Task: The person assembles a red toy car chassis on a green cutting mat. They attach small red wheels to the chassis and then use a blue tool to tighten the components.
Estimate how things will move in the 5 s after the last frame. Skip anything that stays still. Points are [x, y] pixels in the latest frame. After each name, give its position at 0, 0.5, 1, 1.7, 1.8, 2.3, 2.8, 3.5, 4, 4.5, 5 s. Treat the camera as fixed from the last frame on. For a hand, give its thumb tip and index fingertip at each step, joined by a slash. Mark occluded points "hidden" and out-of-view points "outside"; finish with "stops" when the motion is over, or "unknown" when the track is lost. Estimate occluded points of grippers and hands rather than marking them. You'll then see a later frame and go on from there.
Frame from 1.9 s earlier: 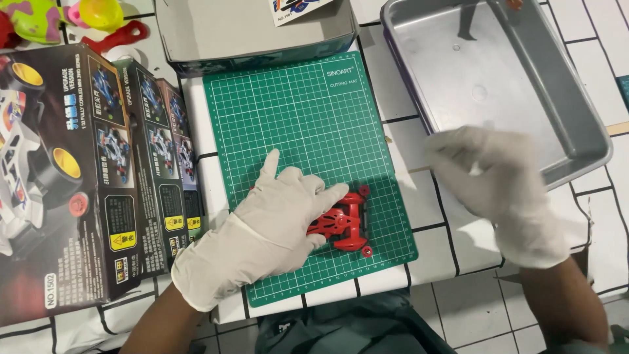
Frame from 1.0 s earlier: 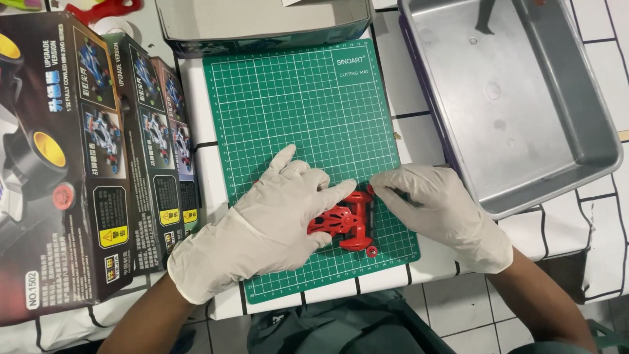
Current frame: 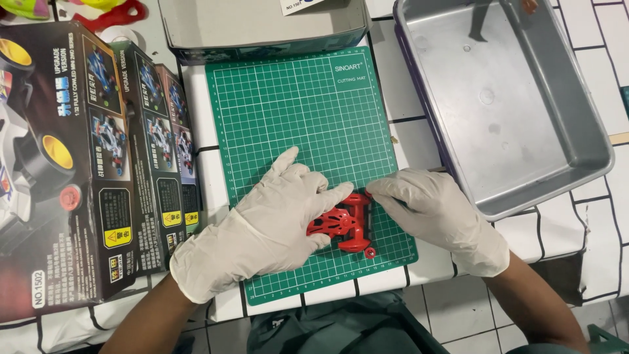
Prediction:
left hand: [331, 241]/[350, 187] [331, 243]/[350, 187] [332, 241]/[350, 187] [332, 240]/[350, 187] [330, 240]/[350, 187] [332, 239]/[349, 185] [332, 240]/[350, 186] [332, 239]/[351, 186] [332, 239]/[350, 185] [333, 239]/[350, 185] [285, 212]/[301, 211]
right hand: [380, 192]/[371, 188] [383, 190]/[374, 184] [378, 189]/[369, 186] [378, 196]/[374, 183] [382, 193]/[371, 180] [378, 192]/[369, 184] [382, 191]/[372, 188] [381, 190]/[370, 188] [384, 185]/[391, 206] [383, 193]/[374, 182] [414, 213]/[412, 188]

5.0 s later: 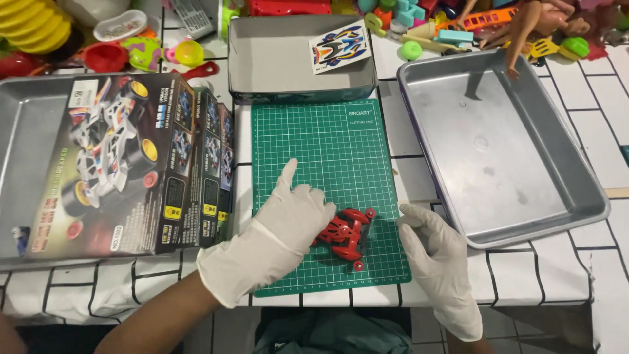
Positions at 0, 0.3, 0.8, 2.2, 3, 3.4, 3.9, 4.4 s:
red toy car chassis: [328, 229] [336, 199] [347, 187] stops
blue-handled screwdriver: hidden hidden hidden hidden [167, 176] [406, 249] [409, 204] [400, 197]
left hand: [295, 219]/[309, 221] [336, 191]/[343, 194] [350, 179]/[363, 182] [85, 197]/[87, 185] [191, 169]/[164, 151] [404, 256]/[417, 234] [361, 191]/[362, 148] [361, 188]/[333, 129]
right hand: [401, 228]/[402, 209] [409, 227]/[410, 211] [403, 227]/[408, 208] [402, 222]/[411, 197] [394, 234]/[400, 206] [417, 245]/[425, 214] [401, 221]/[427, 174] [396, 211]/[423, 170]

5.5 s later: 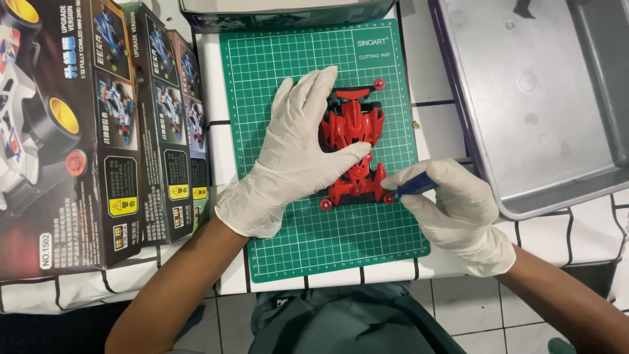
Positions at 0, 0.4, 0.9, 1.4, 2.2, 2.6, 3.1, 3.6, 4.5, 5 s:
red toy car chassis: [353, 146] [352, 147] [351, 147] [350, 147] [350, 147] [351, 147] [351, 147] [353, 172] [354, 180] [354, 179]
blue-handled screwdriver: [413, 186] [410, 187] [408, 192] [409, 199] [411, 198] [412, 198] [409, 198] [449, 141] [427, 86] [422, 86]
left hand: [368, 148]/[335, 70] [367, 149]/[333, 71] [365, 149]/[331, 72] [366, 149]/[333, 72] [366, 149]/[332, 72] [366, 149]/[332, 73] [366, 150]/[333, 74] [368, 180]/[352, 121] [365, 186]/[331, 87] [366, 187]/[330, 88]
right hand: [404, 195]/[433, 165] [420, 193]/[430, 167] [411, 196]/[445, 167] [420, 205]/[414, 182] [415, 203]/[427, 187] [434, 193]/[415, 177] [416, 196]/[413, 181] [456, 147]/[490, 103] [431, 87]/[459, 47] [433, 84]/[461, 43]

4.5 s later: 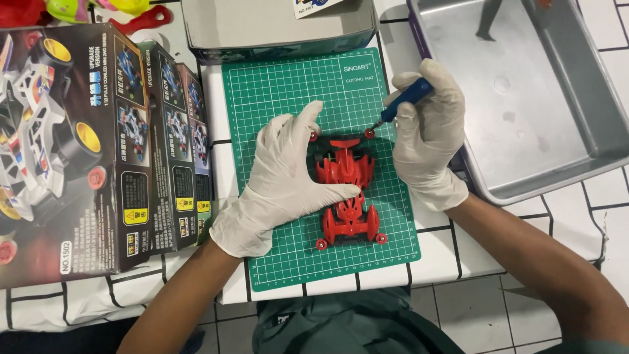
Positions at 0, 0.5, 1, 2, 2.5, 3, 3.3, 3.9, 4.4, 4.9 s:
blue-handled screwdriver: [403, 103] [399, 103] [399, 102] [393, 103] [388, 102] [384, 105] [392, 107] [387, 107] [323, 107] [321, 112]
left hand: [356, 194]/[321, 107] [357, 195]/[321, 108] [358, 195]/[322, 109] [359, 195]/[322, 111] [357, 194]/[323, 113] [358, 194]/[322, 111] [358, 194]/[324, 112] [361, 188]/[285, 96] [347, 181]/[284, 102] [348, 184]/[284, 102]
right hand: [407, 103]/[427, 70] [409, 101]/[429, 66] [406, 102]/[424, 67] [397, 106]/[413, 73] [396, 101]/[407, 67] [389, 103]/[401, 77] [404, 105]/[409, 71] [384, 117]/[411, 70] [327, 116]/[335, 67] [323, 119]/[327, 73]

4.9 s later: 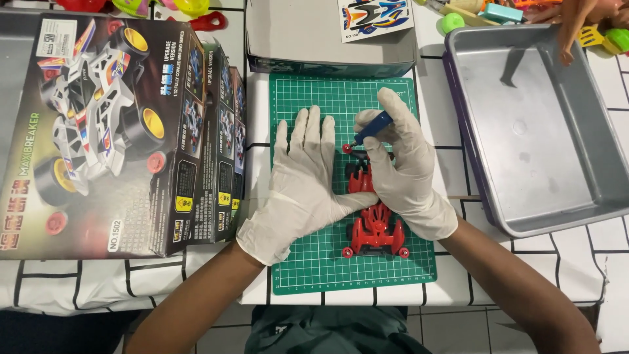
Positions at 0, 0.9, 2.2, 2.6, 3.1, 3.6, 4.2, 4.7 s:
red toy car chassis: [372, 203] [375, 205] [375, 182] stops
blue-handled screwdriver: [371, 130] [361, 129] [378, 241] [373, 247] [378, 248] [380, 246] [378, 243] [376, 257]
left hand: [377, 200]/[326, 117] [379, 201]/[326, 119] [380, 178]/[328, 109] stops
right hand: [370, 137]/[385, 96] [366, 135]/[364, 92] [389, 245]/[392, 229] [386, 253]/[377, 243] [390, 256]/[381, 245] [386, 246]/[394, 240] [394, 244]/[380, 230] [376, 275]/[362, 250]

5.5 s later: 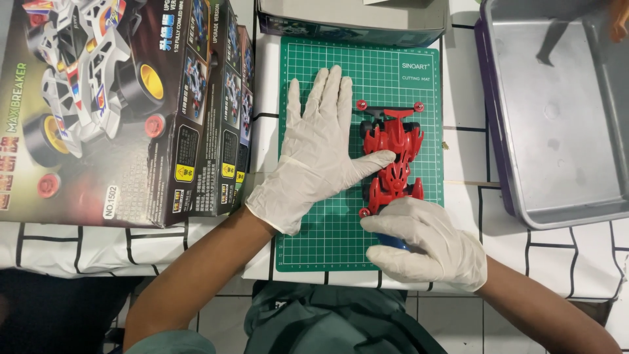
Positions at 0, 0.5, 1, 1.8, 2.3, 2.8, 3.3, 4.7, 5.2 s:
red toy car chassis: [391, 160] [391, 159] [391, 159] [401, 162] [401, 162] [396, 167] [398, 164] [414, 170] [434, 182]
blue-handled screwdriver: [388, 239] [389, 232] [385, 234] [427, 157] [405, 165] [74, 313] [2, 119] hidden hidden
left hand: [396, 155]/[347, 75] [395, 155]/[346, 76] [394, 155]/[346, 76] [374, 120]/[368, 80] [395, 178]/[398, 154] [69, 316]/[54, 294] [14, 139]/outside [349, 27]/[338, 21] [345, 16]/[359, 12]
right hand: [376, 252]/[366, 224] [378, 249]/[371, 224] [378, 238]/[371, 237] [437, 163]/[453, 145] [443, 142]/[439, 131] [424, 153]/[414, 152] [438, 151]/[426, 145] [419, 195]/[446, 126] [444, 225]/[457, 136]

